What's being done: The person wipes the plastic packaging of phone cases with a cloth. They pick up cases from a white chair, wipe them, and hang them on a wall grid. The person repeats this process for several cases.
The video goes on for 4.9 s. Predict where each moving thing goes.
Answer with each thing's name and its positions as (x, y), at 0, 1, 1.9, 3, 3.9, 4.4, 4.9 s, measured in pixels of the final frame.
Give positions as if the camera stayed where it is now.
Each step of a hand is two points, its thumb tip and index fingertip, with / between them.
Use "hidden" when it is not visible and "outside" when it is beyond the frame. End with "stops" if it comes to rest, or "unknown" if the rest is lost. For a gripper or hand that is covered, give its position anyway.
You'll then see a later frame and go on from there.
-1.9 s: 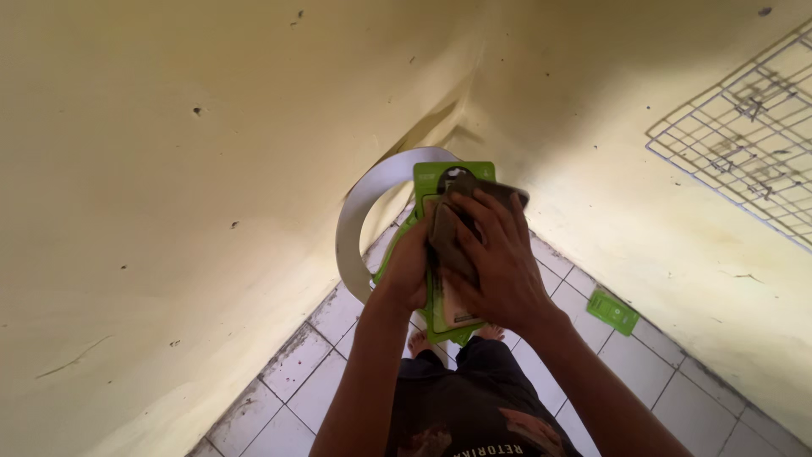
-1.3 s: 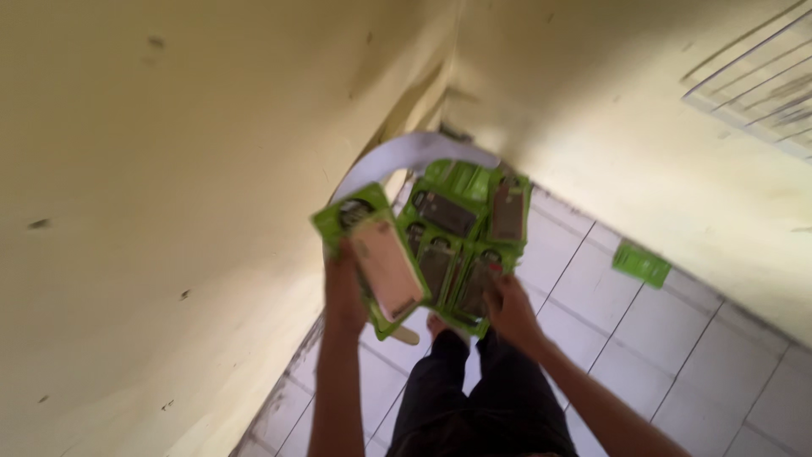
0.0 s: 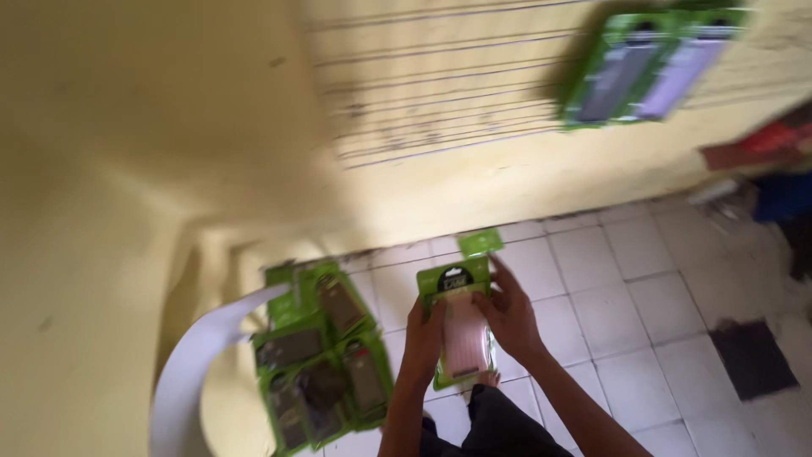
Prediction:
dark olive cloth: (322, 383) (322, 383) (322, 383) (317, 376) (379, 345) (402, 335) (412, 337)
pink phone case in green packaging: (461, 324) (686, 68) (650, 188) stops
black phone case in green packaging: (325, 414) (325, 414) (325, 414) (325, 414) (325, 414) (331, 371) (335, 383)
left hand: (442, 303)/(447, 299) (635, 70)/(648, 10) (595, 110)/(600, 51) (335, 378)/(303, 381) (393, 385)/(389, 366) (353, 367)/(318, 362) (351, 384)/(320, 378)
right hand: (480, 299)/(493, 259) (678, 63)/(688, 19) (630, 143)/(651, 89) (389, 374)/(382, 368) (406, 337)/(400, 342) (426, 318)/(417, 326) (438, 319)/(425, 329)

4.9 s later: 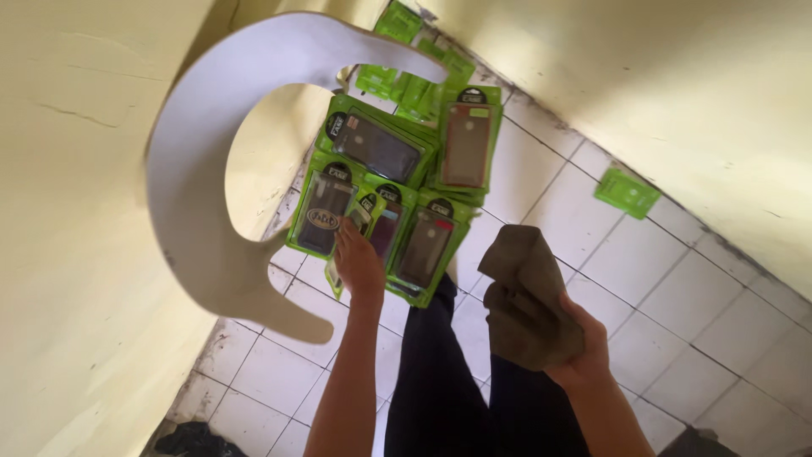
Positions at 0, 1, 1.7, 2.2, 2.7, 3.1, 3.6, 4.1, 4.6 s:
dark olive cloth: (527, 302) hidden outside hidden outside (472, 403) (387, 242) (358, 240) (358, 240)
black phone case in green packaging: (354, 239) (587, 407) (666, 393) outside (513, 428) (279, 333) (339, 394) (384, 391) (650, 447)
left hand: (370, 252)/(342, 221) (622, 434)/(665, 359) outside/(719, 420) outside outside (107, 448)/(210, 343) (258, 408)/(305, 375) (321, 394)/(364, 368) outside/(729, 453)
right hand: (567, 300)/(528, 288) outside outside unknown

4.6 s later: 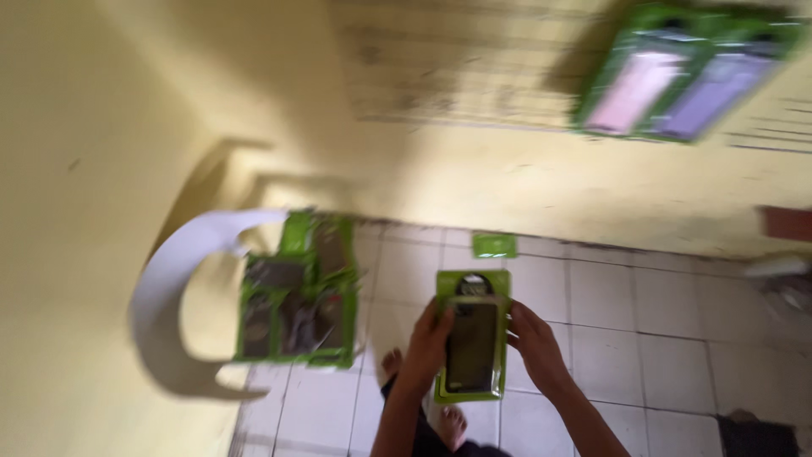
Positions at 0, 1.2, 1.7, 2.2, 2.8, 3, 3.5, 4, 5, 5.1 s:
dark olive cloth: (301, 317) (301, 317) (301, 317) (301, 317) (301, 317) (301, 317) (317, 330) (310, 324) (382, 258) (379, 258)
black phone case in green packaging: (472, 336) (641, 120) (641, 108) (625, 118) (625, 118) (625, 118) hidden hidden hidden hidden
left hand: (450, 310)/(450, 296) (666, 69)/(681, 23) (662, 67)/(679, 21) (507, 239)/(491, 216) (389, 388)/(383, 374) (337, 384)/(331, 373) (296, 342)/(283, 331) (302, 333)/(292, 325) (335, 253)/(324, 243) (335, 252)/(323, 242)
right hand: (509, 315)/(499, 300) (710, 82)/(741, 31) (696, 95)/(736, 37) (660, 199)/(678, 170) (516, 336)/(516, 313) (447, 353)/(445, 329) (332, 327)/(333, 313) (322, 330)/(328, 325) (361, 252)/(371, 252) (359, 253)/(371, 255)

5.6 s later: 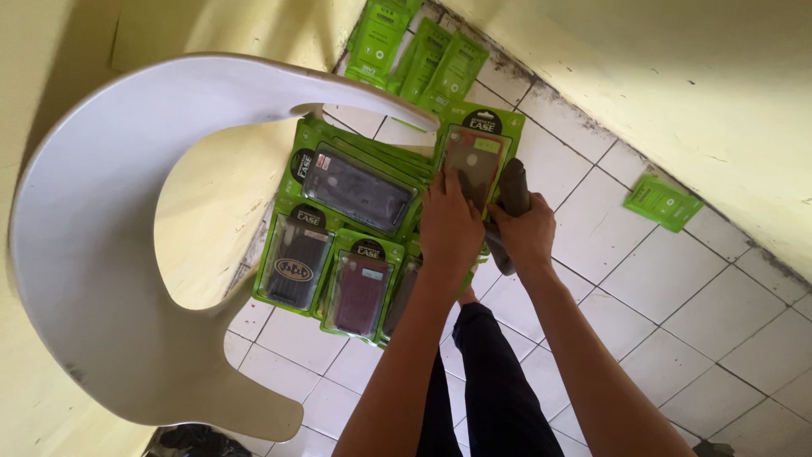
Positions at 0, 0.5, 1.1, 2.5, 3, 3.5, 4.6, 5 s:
dark olive cloth: (510, 206) (532, 220) outside hidden outside hidden hidden outside
red-edged phone case in green packaging: (475, 165) (500, 177) outside outside outside outside outside outside
left hand: (471, 204)/(449, 168) (473, 211)/(464, 179) outside/(387, 441) unknown
right hand: (490, 205)/(512, 200) (517, 213)/(519, 207) outside unknown

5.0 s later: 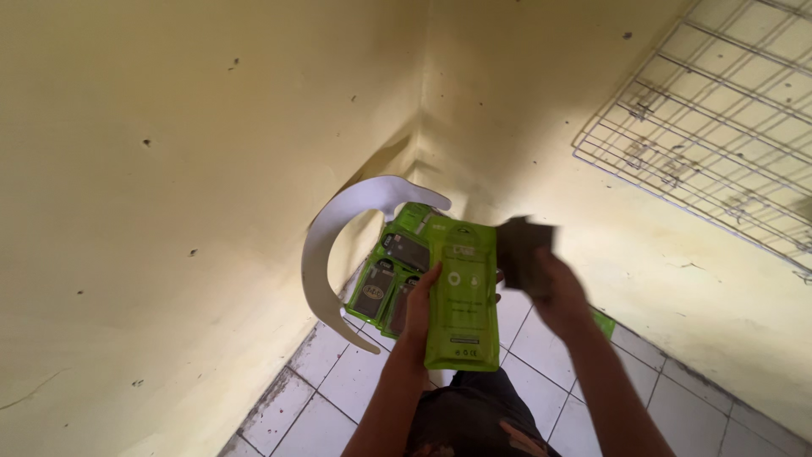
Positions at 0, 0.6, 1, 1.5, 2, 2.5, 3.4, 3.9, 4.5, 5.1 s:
dark olive cloth: (524, 254) (459, 225) (441, 294) (457, 267) (450, 329) (447, 292) (416, 281) stops
red-edged phone case in green packaging: (462, 296) (462, 295) (439, 265) (447, 302) (425, 352) (425, 319) (700, 272) outside outside outside
left hand: (438, 266)/(479, 257) (433, 255)/(461, 242) (401, 240)/(437, 227) (410, 272)/(448, 264) (408, 339)/(400, 334) (414, 311)/(410, 311) (695, 254)/(694, 246) outside outside outside
right hand: (539, 249)/(520, 254) (448, 254)/(437, 211) (444, 334)/(423, 290) (464, 264)/(459, 224) (449, 307)/(456, 309) (439, 281)/(446, 275) (757, 280)/(760, 263) outside outside outside

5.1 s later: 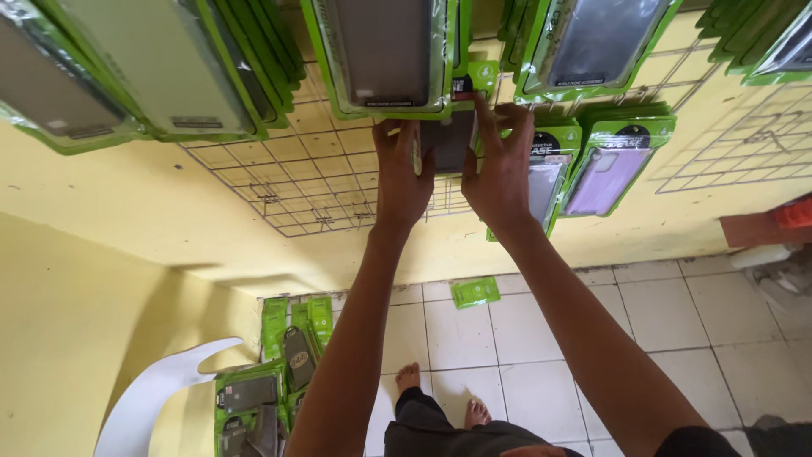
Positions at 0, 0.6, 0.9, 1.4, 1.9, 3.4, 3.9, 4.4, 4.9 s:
dark olive cloth: (260, 435) (260, 435) (260, 435) (273, 429) (274, 428) (410, 396) (280, 378) outside outside
red-edged phone case in green packaging: (447, 131) (478, 102) stops
dark packaged phone case with red sticker: (284, 429) (284, 429) (284, 429) (284, 429) (284, 429) (284, 426) outside outside outside
left hand: (431, 153)/(416, 104) (306, 373)/(285, 355) outside (273, 439)/outside (276, 446)/(267, 441) (317, 426)/(281, 426) outside outside outside
right hand: (475, 153)/(478, 91) (383, 302)/(371, 270) (312, 373)/(296, 356) (310, 431)/(301, 426) (283, 418)/(288, 412) (398, 388)/(400, 386) (273, 456)/(264, 414) outside outside

